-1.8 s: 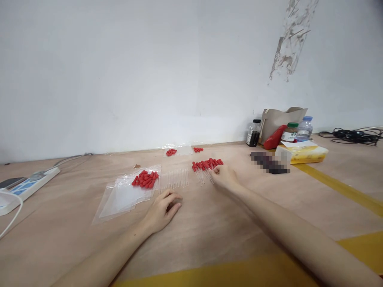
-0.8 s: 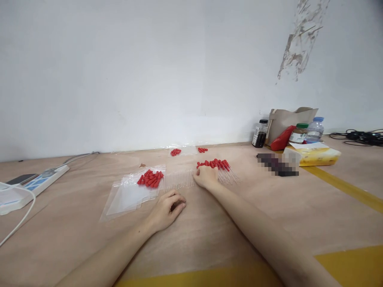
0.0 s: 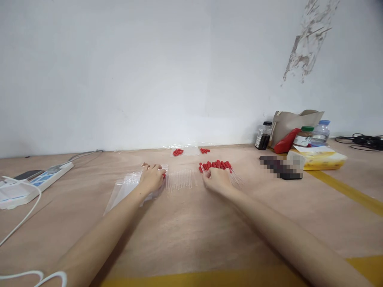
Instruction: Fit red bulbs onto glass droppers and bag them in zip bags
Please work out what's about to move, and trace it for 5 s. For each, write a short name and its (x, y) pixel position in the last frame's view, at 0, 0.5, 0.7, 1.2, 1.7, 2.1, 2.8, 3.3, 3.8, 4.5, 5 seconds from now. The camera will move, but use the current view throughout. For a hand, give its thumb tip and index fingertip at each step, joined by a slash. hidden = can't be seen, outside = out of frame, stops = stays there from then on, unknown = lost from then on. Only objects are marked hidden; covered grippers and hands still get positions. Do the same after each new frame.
glass dropper tube: (205, 175) (218, 184) (218, 183) (209, 192) (203, 200) (203, 202) (202, 207) (209, 194) (214, 172) (214, 172) hidden
red rubber bulb: hidden hidden (168, 170) (188, 201) (190, 200) (190, 201) (190, 210) (198, 187) (210, 165) (212, 167) hidden
left hand: (163, 175)/(165, 176) (165, 171)/(166, 174) (168, 171)/(172, 170) (191, 204)/(185, 202) (193, 201)/(195, 203) (194, 204)/(197, 204) (196, 211)/(197, 212) (187, 201)/(190, 189) (188, 204)/(190, 203) (188, 204)/(189, 206) (189, 205)/(190, 206)
right hand: (206, 174)/(208, 179) (222, 186)/(224, 191) (221, 186)/(223, 191) (215, 194)/(209, 194) (211, 201)/(206, 202) (209, 201)/(204, 204) (206, 206)/(205, 211) (211, 191)/(212, 197) (213, 167)/(214, 171) (209, 168)/(211, 171) (198, 175)/(197, 176)

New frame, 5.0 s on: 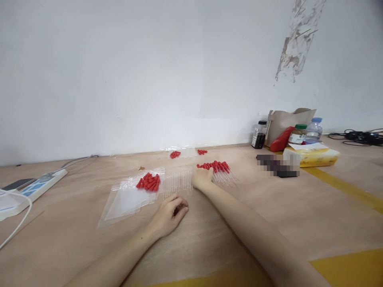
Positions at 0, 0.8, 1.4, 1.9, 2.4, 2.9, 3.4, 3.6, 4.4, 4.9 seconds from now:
glass dropper tube: hidden (211, 185) (210, 187) (202, 193) (200, 199) (201, 203) (198, 205) (198, 203) (210, 174) hidden
red rubber bulb: hidden hidden (180, 188) (187, 196) (187, 200) (186, 206) (185, 207) (185, 205) (207, 167) (205, 168)
left hand: (187, 208)/(189, 209) (152, 172)/(146, 173) (178, 188)/(175, 187) (188, 199)/(191, 195) (190, 202)/(193, 202) (193, 207)/(193, 208) (193, 208)/(194, 209) (193, 207)/(192, 206) (187, 209)/(189, 206) (187, 209)/(190, 205)
right hand: (196, 177)/(196, 178) (218, 188)/(212, 185) (215, 190)/(211, 191) (208, 196)/(200, 193) (205, 201)/(197, 200) (206, 203)/(199, 204) (204, 205)/(199, 208) (202, 204)/(198, 207) (209, 172)/(208, 172) (206, 172)/(206, 174)

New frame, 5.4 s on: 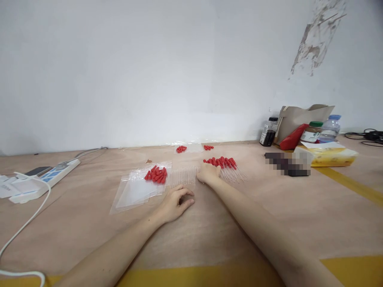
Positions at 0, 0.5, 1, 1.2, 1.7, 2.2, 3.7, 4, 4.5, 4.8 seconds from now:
glass dropper tube: hidden (210, 175) (213, 183) (212, 183) (205, 186) (203, 190) (200, 193) (222, 172) (219, 169) hidden
red rubber bulb: hidden hidden hidden (161, 159) (192, 189) (190, 189) (189, 192) (217, 166) (216, 163) (216, 162)
left hand: (193, 200)/(195, 197) (152, 166)/(149, 168) unknown
right hand: (200, 173)/(202, 173) (212, 176)/(213, 178) (219, 187)/(214, 185) (219, 187)/(214, 188) (211, 187)/(209, 189) (210, 192)/(208, 193) (205, 195)/(206, 197) (222, 171)/(223, 176) (219, 166)/(219, 166) (217, 168)/(216, 169)

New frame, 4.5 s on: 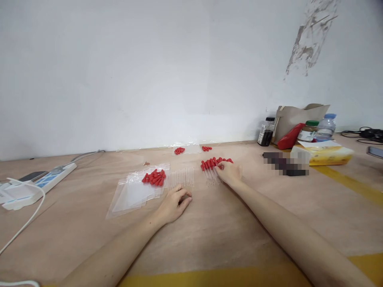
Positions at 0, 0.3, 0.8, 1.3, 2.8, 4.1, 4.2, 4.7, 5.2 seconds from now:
glass dropper tube: hidden hidden hidden hidden (203, 192) (202, 197) (202, 198) (202, 201) (211, 187)
red rubber bulb: hidden hidden hidden hidden (190, 191) (191, 200) (191, 200) (190, 203) (200, 181)
left hand: (190, 198)/(192, 200) (191, 198)/(192, 199) (191, 196)/(192, 198) (147, 172)/(144, 175) (193, 194)/(195, 193) (195, 201)/(197, 201) (196, 202)/(198, 202) (198, 205)/(199, 205) (190, 195)/(193, 184)
right hand: (218, 166)/(218, 167) (216, 169)/(215, 170) (200, 175)/(201, 178) (196, 175)/(198, 173) (208, 196)/(205, 198) (206, 197)/(205, 200) (207, 197)/(206, 201) (204, 200)/(205, 204) (214, 188)/(213, 192)

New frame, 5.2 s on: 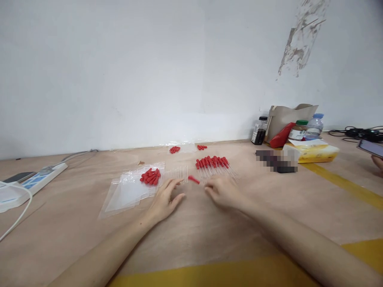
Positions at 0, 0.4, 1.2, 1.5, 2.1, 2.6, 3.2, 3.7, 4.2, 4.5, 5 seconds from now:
glass dropper tube: (204, 186) (219, 167) hidden hidden hidden hidden hidden hidden hidden hidden hidden
red rubber bulb: (193, 179) (216, 161) hidden hidden hidden hidden hidden hidden hidden hidden hidden
glass dropper tube: hidden hidden hidden hidden (208, 179) (209, 181) (202, 190) (198, 187) (196, 190) (195, 192) (195, 197)
red rubber bulb: hidden hidden hidden hidden (140, 166) (146, 162) (177, 198) (184, 192) (183, 192) (182, 192) (184, 199)
left hand: (183, 194)/(186, 183) (183, 198)/(184, 196) (167, 181)/(165, 184) (144, 173)/(142, 175) (148, 170)/(142, 174) (147, 165)/(146, 169) (178, 197)/(179, 200) (184, 195)/(188, 192) (186, 195)/(188, 193) (185, 195)/(187, 194) (188, 200)/(190, 201)
right hand: (208, 187)/(206, 191) (216, 164)/(215, 162) (188, 172)/(191, 168) (188, 173)/(188, 169) (214, 184)/(209, 182) (214, 185)/(209, 185) (208, 192)/(205, 193) (203, 189)/(199, 190) (201, 192)/(198, 192) (199, 195)/(194, 195) (200, 196)/(196, 198)

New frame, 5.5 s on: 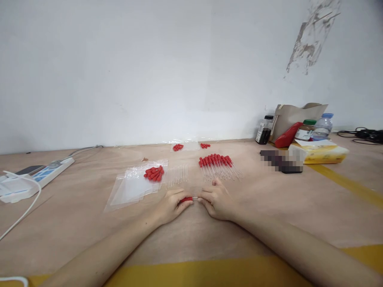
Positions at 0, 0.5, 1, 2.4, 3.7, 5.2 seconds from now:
glass dropper tube: (197, 199) (202, 179) hidden hidden hidden hidden
red rubber bulb: (186, 199) (195, 172) hidden hidden hidden hidden
glass dropper tube: hidden hidden hidden (191, 165) (201, 190) (199, 197)
red rubber bulb: hidden hidden hidden hidden (189, 190) (187, 198)
left hand: (192, 199)/(192, 200) (173, 181)/(172, 171) (146, 171)/(145, 171) (162, 163)/(160, 167) (191, 191)/(193, 193) (194, 200)/(195, 201)
right hand: (200, 197)/(200, 201) (204, 180)/(201, 176) (197, 170)/(197, 167) (191, 166)/(192, 169) (208, 192)/(204, 194) (205, 196)/(206, 202)

